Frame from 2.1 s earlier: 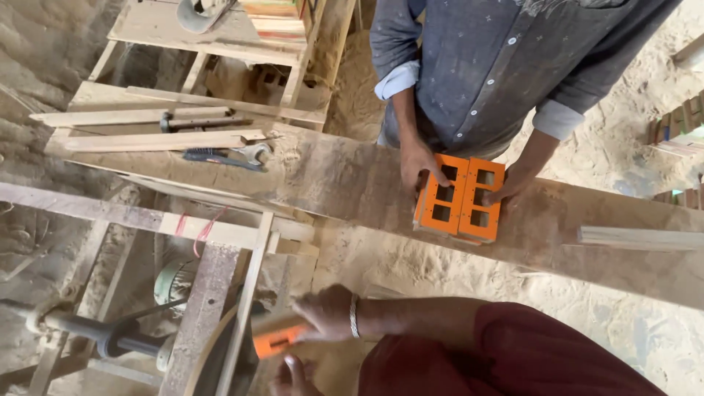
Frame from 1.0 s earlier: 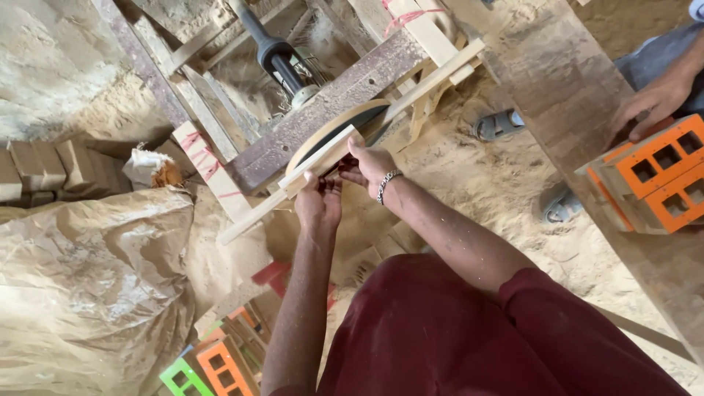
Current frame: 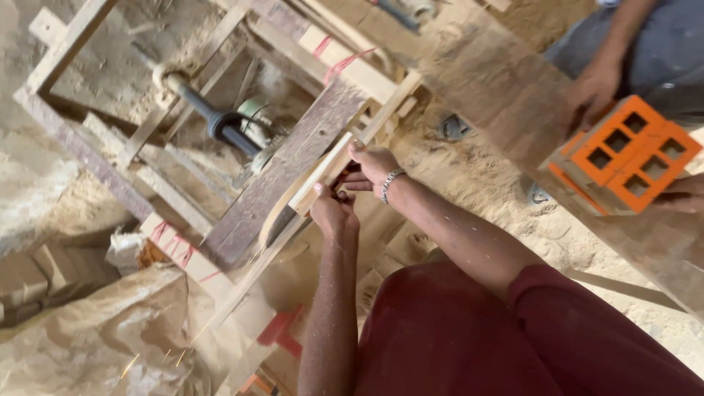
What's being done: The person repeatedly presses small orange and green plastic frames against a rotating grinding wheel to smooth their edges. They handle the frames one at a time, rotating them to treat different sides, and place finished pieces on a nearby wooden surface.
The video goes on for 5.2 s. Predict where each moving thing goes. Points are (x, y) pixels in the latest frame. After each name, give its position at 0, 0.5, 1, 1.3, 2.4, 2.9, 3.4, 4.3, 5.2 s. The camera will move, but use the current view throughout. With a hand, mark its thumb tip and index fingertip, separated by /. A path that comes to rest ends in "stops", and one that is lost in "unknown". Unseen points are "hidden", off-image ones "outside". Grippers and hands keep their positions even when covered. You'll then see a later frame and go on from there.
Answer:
orange three-window frame with wooden sides: (323, 173) (547, 135) outside hidden hidden (584, 192) stops
orange three-window frame with wooden sides: outside outside outside outside (217, 395) (288, 301) (246, 269) (286, 241) (308, 223)
left hand: (316, 185)/(328, 180) (415, 204)/(421, 202) (384, 274)/(385, 276) (377, 280)/(384, 294) (233, 373)/(241, 372) (302, 309)/(306, 300) (260, 271)/(262, 267) (277, 251)/(282, 244) (300, 225)/(301, 227)
right hand: (350, 146)/(348, 160) (534, 144)/(527, 121) (656, 124)/(675, 111) (586, 86)/(603, 60) (313, 325)/(301, 297) (325, 288)/(317, 270) (285, 226)/(281, 235) (308, 205)/(318, 227) (324, 182)/(336, 201)

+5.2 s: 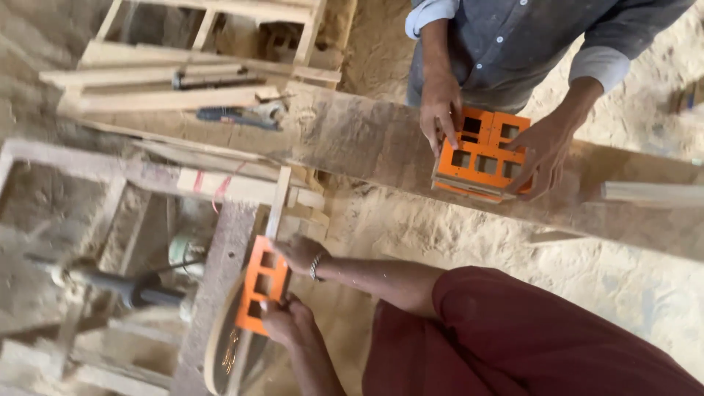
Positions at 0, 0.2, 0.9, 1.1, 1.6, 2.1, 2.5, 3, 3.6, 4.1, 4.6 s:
orange three-window frame with wooden sides: (263, 285) (262, 269) (237, 329) (232, 331) (244, 295) (306, 298) (277, 329) (246, 343) (241, 328) (248, 301) (259, 276)
left hand: (267, 300)/(268, 300) (274, 300)/(271, 296) (250, 348)/(248, 344) (247, 347)/(242, 345) (247, 317)/(254, 310) (311, 317)/(287, 313) (270, 336)/(277, 329) (235, 347)/(246, 337) (231, 338)/(241, 335) (238, 306)/(246, 300) (250, 277)/(259, 275)
right hand: (271, 247)/(290, 261) (289, 235)/(289, 236) (259, 285)/(269, 294) (251, 289)/(268, 304) (257, 257)/(280, 272) (300, 295)/(301, 271) (276, 318)/(282, 311) (243, 320)/(266, 322) (240, 311)/(257, 315) (248, 280)/(263, 287) (255, 258)/(266, 265)

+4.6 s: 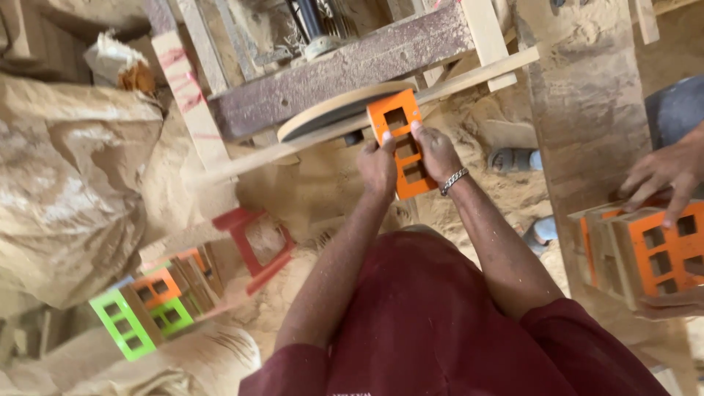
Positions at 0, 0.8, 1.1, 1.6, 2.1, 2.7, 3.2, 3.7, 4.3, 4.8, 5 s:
orange three-window frame with wooden sides: (404, 144) (305, 170) (286, 156) (298, 156) (310, 157) (407, 109) (471, 90) (509, 117) (543, 116) (573, 135) (566, 157)
left hand: (392, 133)/(395, 138) (287, 188)/(285, 180) (271, 173)/(270, 165) (284, 173)/(281, 165) (292, 175)/(291, 165) (389, 123)/(390, 109) (452, 89)/(450, 78) (496, 95)/(494, 84) (576, 83)/(579, 72) (540, 148)/(532, 106) (536, 164)/(525, 127)
right hand: (416, 126)/(408, 137) (348, 162)/(343, 174) (328, 145)/(321, 161) (343, 136)/(338, 155) (335, 167)/(334, 186) (464, 94)/(449, 123) (529, 79)/(510, 105) (572, 108)/(547, 127) (593, 122)/(567, 118) (635, 149)/(601, 124) (628, 169)/(597, 139)

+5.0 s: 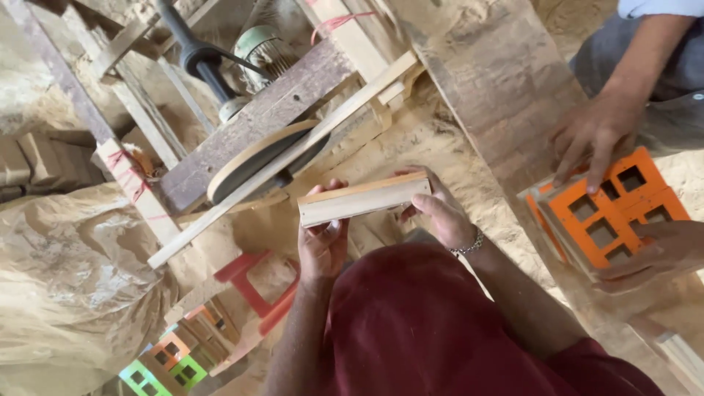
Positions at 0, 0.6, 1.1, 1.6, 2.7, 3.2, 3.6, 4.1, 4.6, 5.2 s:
orange three-window frame with wooden sides: (364, 198) (328, 219) (293, 237) (280, 230) (293, 226) (294, 225) (304, 223) (246, 193) (268, 178) (327, 140)
left hand: (334, 216)/(318, 184) (307, 239)/(300, 214) (275, 258)/(276, 234) (267, 245)/(271, 218) (276, 243)/(280, 221) (277, 246)/(287, 226) (286, 241)/(286, 226) (242, 212)/(243, 203) (264, 196)/(267, 186) (312, 167)/(315, 151)
right hand: (418, 193)/(403, 163) (364, 238)/(363, 202) (334, 243)/(335, 225) (329, 236)/(330, 212) (334, 231)/(332, 226) (407, 227)/(401, 245) (358, 215)/(351, 220) (272, 171)/(277, 190) (297, 150)/(305, 166) (354, 130)/(358, 125)

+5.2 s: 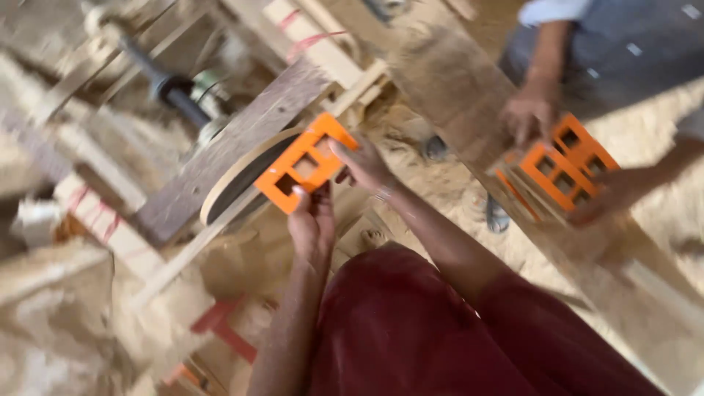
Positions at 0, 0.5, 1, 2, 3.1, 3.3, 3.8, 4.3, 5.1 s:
orange three-window frame with wooden sides: (307, 163) (320, 219) (280, 221) (322, 198) (296, 204) (290, 210) (252, 191) (252, 184) (295, 135)
left hand: (295, 190)/(295, 176) (295, 253)/(281, 232) (239, 243)/(255, 237) (272, 216)/(286, 217) (281, 243)/(283, 239) (256, 247)/(264, 243) (210, 235)/(223, 222) (218, 209)/(228, 204) (265, 150)/(277, 146)
right hand: (333, 148)/(333, 147) (294, 236)/(296, 207) (257, 220)/(261, 230) (289, 191)/(296, 200) (280, 243)/(277, 213) (264, 245)/(247, 227) (251, 190)/(246, 197) (246, 174)/(248, 182) (300, 116)/(296, 129)

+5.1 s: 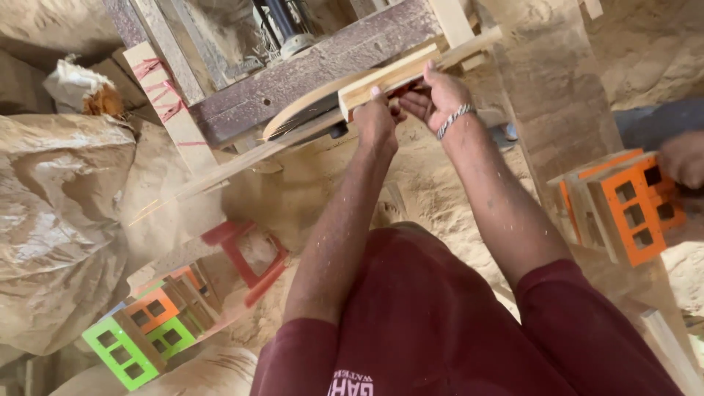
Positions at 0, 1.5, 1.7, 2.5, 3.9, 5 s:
orange three-window frame with wooden sides: (389, 81) hidden hidden (681, 199) (681, 199) hidden
green three-window frame with wooden sides: (120, 353) (120, 353) (120, 353) hidden (440, 163) (308, 153)
left hand: (376, 87)/(387, 88) (338, 218)/(328, 230) (251, 240)/(251, 245) (203, 263)/(193, 266) (409, 191)/(397, 175) (293, 168)/(299, 165)

